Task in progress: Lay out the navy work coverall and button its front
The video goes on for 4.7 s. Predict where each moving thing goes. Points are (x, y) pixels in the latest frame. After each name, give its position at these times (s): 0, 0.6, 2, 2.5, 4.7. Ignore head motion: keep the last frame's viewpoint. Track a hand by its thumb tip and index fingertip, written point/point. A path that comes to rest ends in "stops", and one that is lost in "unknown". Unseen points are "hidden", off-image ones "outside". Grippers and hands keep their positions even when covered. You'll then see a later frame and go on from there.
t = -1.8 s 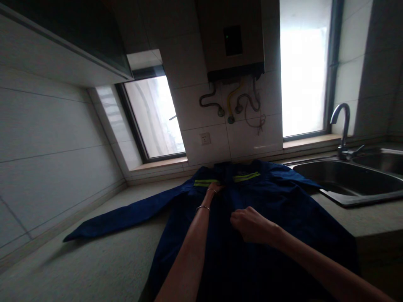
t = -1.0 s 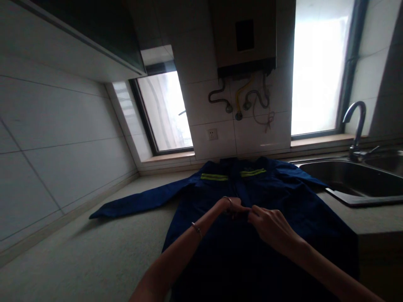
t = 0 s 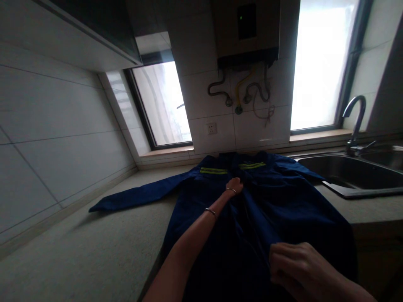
navy work coverall with yellow stripes: (249, 214) (254, 208) (253, 209) (253, 210) (235, 206)
left hand: (245, 183)/(241, 185) (270, 231)/(268, 207) (256, 218)/(259, 210) (250, 245)/(253, 243) (213, 177)/(215, 181)
right hand: (273, 268)/(278, 280) (271, 204)/(270, 208) (276, 224)/(263, 215) (263, 273)/(258, 275) (243, 184)/(243, 183)

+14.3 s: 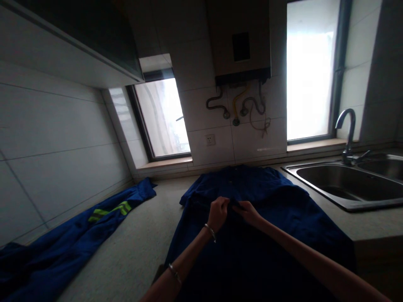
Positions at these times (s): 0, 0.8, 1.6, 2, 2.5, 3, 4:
left hand: (228, 200)/(233, 203) (235, 201)/(234, 205) (226, 198)/(228, 209) (223, 209)/(228, 206) unknown
right hand: (232, 208)/(237, 214) (234, 207)/(236, 213) (231, 216)/(230, 218) (245, 199)/(239, 200) (239, 209)/(234, 209) (239, 211)/(234, 210) (241, 194)/(235, 199)

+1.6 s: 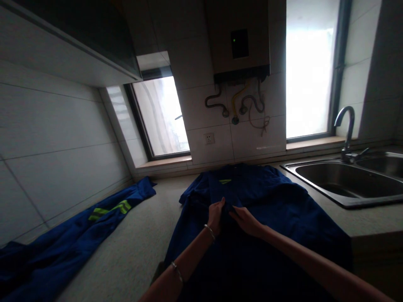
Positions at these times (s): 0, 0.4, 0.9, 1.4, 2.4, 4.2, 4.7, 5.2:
left hand: (225, 196)/(227, 207) (221, 207)/(226, 204) unknown
right hand: (230, 213)/(228, 216) (243, 197)/(237, 197) (237, 207)/(233, 207) (237, 208)/(233, 208) (240, 192)/(234, 197) (341, 162)/(336, 159) (258, 177)/(254, 174) (215, 190)/(214, 191)

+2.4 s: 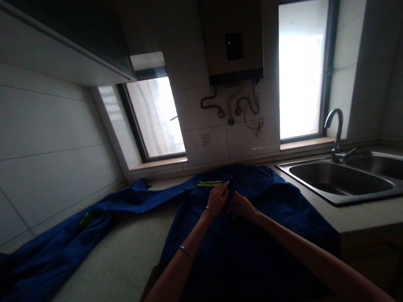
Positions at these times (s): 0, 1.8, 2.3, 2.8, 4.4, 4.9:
left hand: (227, 189)/(230, 184) (221, 195)/(224, 196) (235, 205)/(230, 196) (214, 199)/(213, 192) (224, 205)/(213, 199) (224, 205)/(212, 199)
right hand: (235, 193)/(230, 198) (331, 163)/(326, 160) (253, 178)/(250, 175) (211, 192)/(210, 192) unknown

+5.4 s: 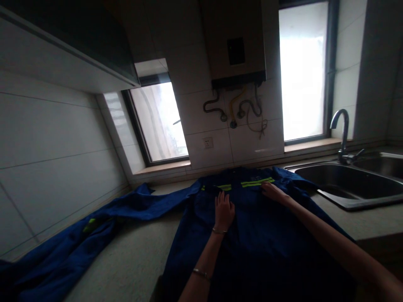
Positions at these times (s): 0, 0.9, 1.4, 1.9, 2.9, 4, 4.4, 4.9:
navy work coverall with yellow stripes: (242, 226) (243, 224) (241, 223) (242, 224) (246, 223) (244, 222) (246, 229) (249, 236)
left hand: (230, 203)/(228, 195) (274, 208)/(268, 198) (259, 199)/(259, 194) (235, 201)/(237, 198) (231, 191)/(231, 189) (221, 183)/(223, 183) (229, 204)/(233, 203) (230, 207)/(233, 205)

